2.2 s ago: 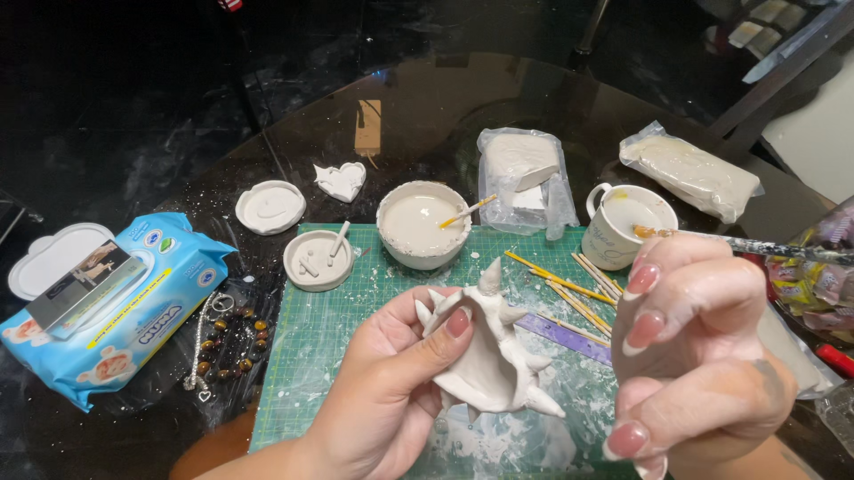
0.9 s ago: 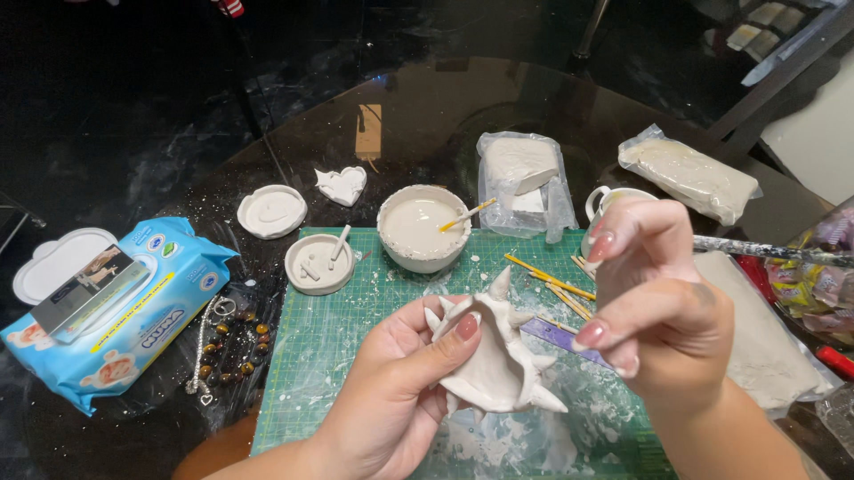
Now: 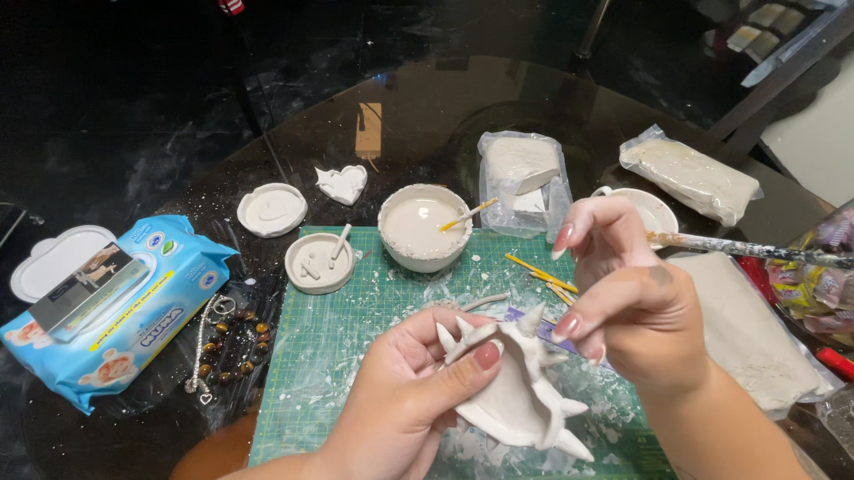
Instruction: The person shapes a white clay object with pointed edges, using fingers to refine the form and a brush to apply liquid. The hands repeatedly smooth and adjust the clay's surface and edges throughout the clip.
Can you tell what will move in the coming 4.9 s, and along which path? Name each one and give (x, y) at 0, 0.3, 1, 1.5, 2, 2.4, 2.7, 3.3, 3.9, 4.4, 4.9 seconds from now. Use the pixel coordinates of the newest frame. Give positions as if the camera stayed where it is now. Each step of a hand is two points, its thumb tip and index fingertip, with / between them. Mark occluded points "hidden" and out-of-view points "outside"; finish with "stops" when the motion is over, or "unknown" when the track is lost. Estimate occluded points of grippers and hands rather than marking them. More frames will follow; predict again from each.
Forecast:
spiky white clay heart dish: (514, 387) (516, 395) (516, 399) (516, 404) (518, 406) (525, 411) (522, 409) (525, 416) (520, 408) (525, 416) (519, 406)
left hand: (493, 355)/(486, 337) (501, 358)/(493, 344) (502, 362)/(498, 351) (506, 368)/(502, 358) (508, 369)/(507, 359) (513, 376)/(510, 365) (511, 371)/(508, 366) (515, 385)/(510, 369) (505, 371)/(503, 356) (514, 385)/(504, 374) (504, 370)/(495, 354)
right hand: (573, 337)/(574, 336) (555, 381)/(556, 382) (573, 377)/(578, 374) (577, 380)/(579, 380) (596, 382)/(594, 387) (567, 378)/(563, 396) (615, 395)/(602, 396) (567, 388)/(563, 406) (652, 410)/(642, 393) (568, 398)/(573, 394) (611, 388)/(614, 381)

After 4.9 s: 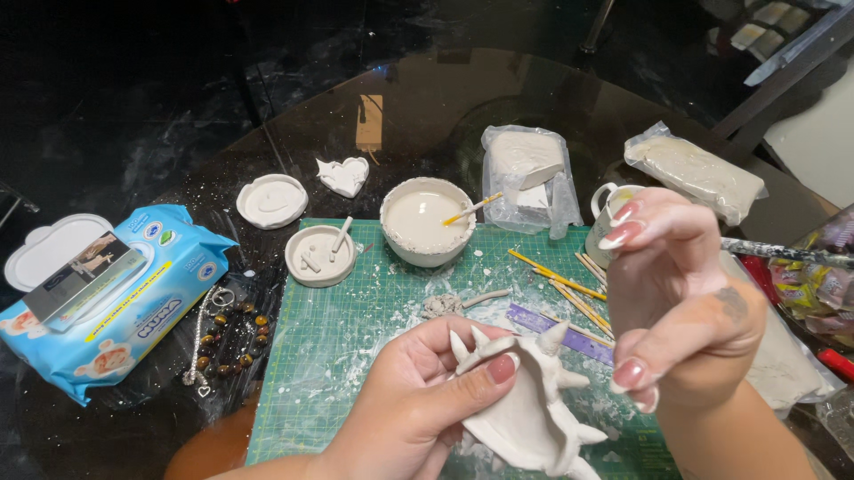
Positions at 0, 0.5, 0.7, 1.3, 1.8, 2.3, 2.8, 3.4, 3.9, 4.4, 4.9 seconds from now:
spiky white clay heart dish: (524, 405) (524, 387) (523, 375) (522, 375) (519, 374) (516, 371) (511, 366) (488, 370) (489, 373) (494, 368) (491, 347)
left hand: (509, 369)/(500, 352) (501, 362)/(493, 338) (494, 359)/(481, 335) (500, 360)/(485, 337) (493, 355)/(482, 332) (491, 353)/(478, 329) (488, 347)/(478, 329) (488, 371)/(461, 355) (494, 375)/(470, 355) (490, 363)/(467, 335) (475, 322)/(466, 309)
right hand: (623, 390)/(626, 382) (569, 372)/(565, 367) (558, 348)/(576, 355) (563, 349)/(574, 361) (558, 365)/(556, 348) (578, 349)/(557, 334) (560, 349)/(546, 328) (611, 340)/(581, 313) (563, 378)/(540, 342) (602, 328)/(561, 346) (552, 304)/(539, 291)

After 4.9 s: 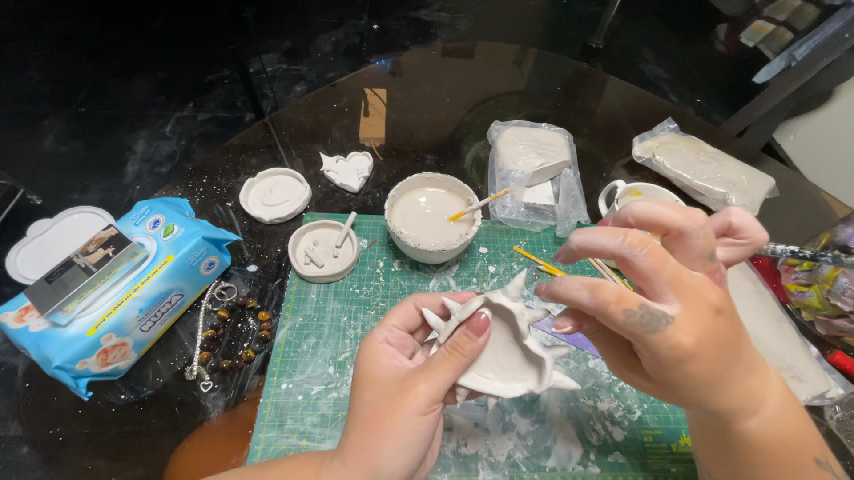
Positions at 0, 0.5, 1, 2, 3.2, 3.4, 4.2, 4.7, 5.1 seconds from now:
left hand: (481, 321)/(472, 307) (481, 324)/(471, 305) (486, 327)/(479, 313) (492, 334)/(480, 321) (489, 333)/(477, 322) (488, 333)/(479, 321) (491, 343)/(474, 319) stops
right hand: (561, 304)/(548, 290) (582, 290)/(576, 301) (559, 321)/(550, 317) (566, 298)/(564, 328) (561, 354)/(563, 307) (569, 339)/(553, 311) (581, 310)/(580, 314) (569, 325)/(548, 319) (567, 320)/(562, 320)

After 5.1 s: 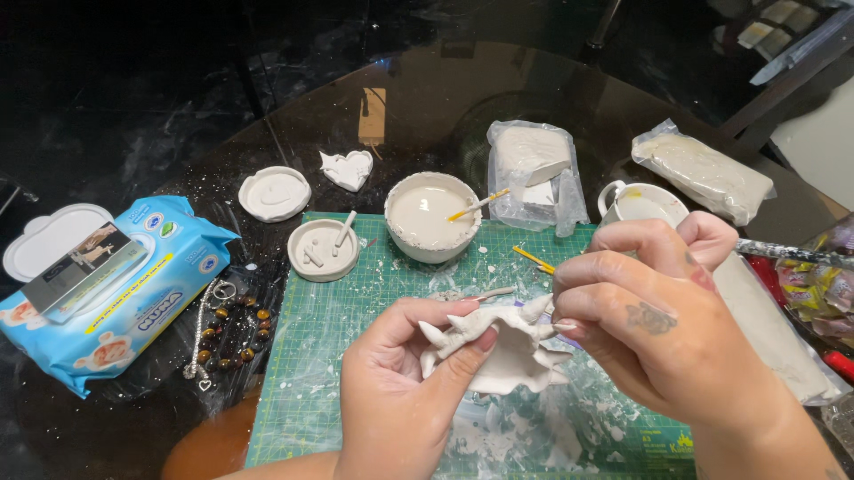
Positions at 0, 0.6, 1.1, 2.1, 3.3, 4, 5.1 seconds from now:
spiky white clay heart dish: (496, 349) (496, 350) (491, 347) (502, 359) (497, 353) (495, 355) (506, 370)
left hand: (490, 338)/(473, 314) (488, 337)/(470, 314) (475, 329)/(464, 313) (485, 335)/(474, 319) (486, 341)/(466, 325) (481, 339)/(468, 315) (493, 349)/(482, 328)
right hand: (568, 318)/(563, 317) (564, 321)/(561, 324) (585, 302)/(559, 289) (564, 343)/(556, 309) (574, 326)/(554, 322) (583, 309)/(567, 309) (590, 375)/(581, 328)

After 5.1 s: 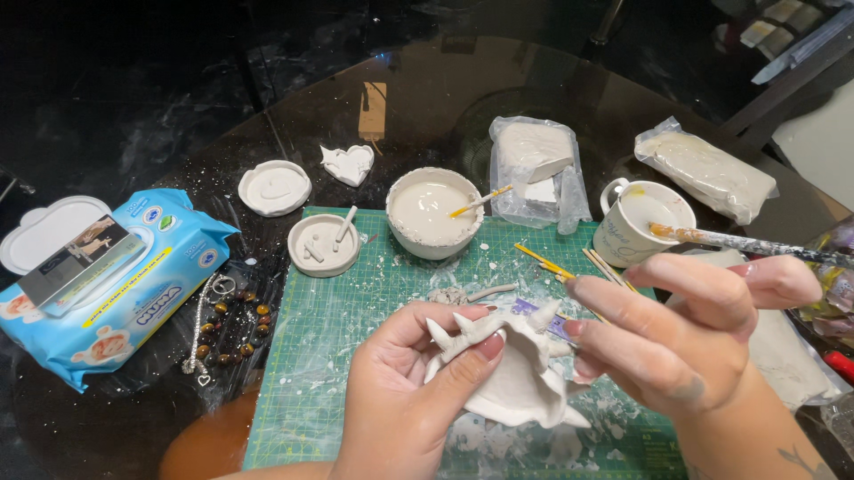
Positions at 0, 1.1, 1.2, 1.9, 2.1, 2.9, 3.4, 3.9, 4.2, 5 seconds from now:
spiky white clay heart dish: (507, 368) (505, 365) (504, 366) (502, 363) (502, 363) (502, 364) (511, 380) (516, 395) (518, 396) (477, 316)
left hand: (494, 347)/(483, 326) (496, 348)/(483, 326) (496, 348)/(481, 328) (496, 346)/(481, 323) (492, 347)/(476, 329) (490, 331)/(478, 324) (500, 342)/(494, 331) (509, 352)/(509, 338) (513, 356)/(511, 336) (466, 304)/(454, 281)
right hand: (592, 375)/(583, 326) (571, 357)/(560, 323) (592, 366)/(565, 317) (604, 330)/(579, 333) (619, 370)/(574, 313) (624, 316)/(588, 326) (604, 355)/(563, 355) (613, 386)/(595, 360) (603, 382)/(579, 362) (631, 254)/(634, 254)

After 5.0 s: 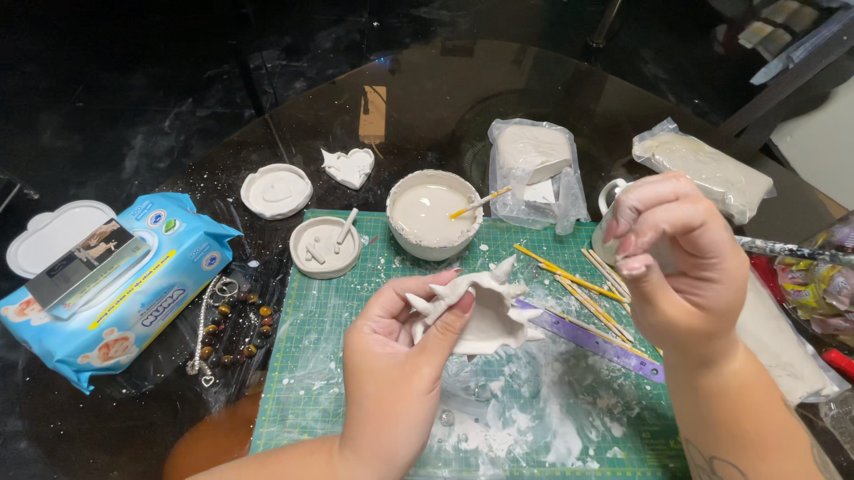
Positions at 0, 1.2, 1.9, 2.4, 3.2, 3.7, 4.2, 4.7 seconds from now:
spiky white clay heart dish: (476, 315) (461, 326) (461, 330) (467, 331) (470, 339) (480, 351) stops
long paint-stained paintbrush: (762, 248) (762, 248) (762, 248) (837, 253) (843, 226) (708, 259) (694, 270) (696, 273)
left hand: (466, 303)/(454, 281) (463, 319)/(457, 302) (462, 325)/(457, 300) (467, 325)/(458, 304) (473, 337)/(461, 311) (483, 346)/(469, 315) (484, 349)/(470, 321) (485, 355)/(471, 326)
right hand: (627, 252)/(630, 252) (504, 331)/(518, 339) (505, 300)/(512, 295) (697, 237)/(712, 212) outside (722, 235)/(718, 258) (702, 249)/(688, 273) (702, 254)/(691, 275)

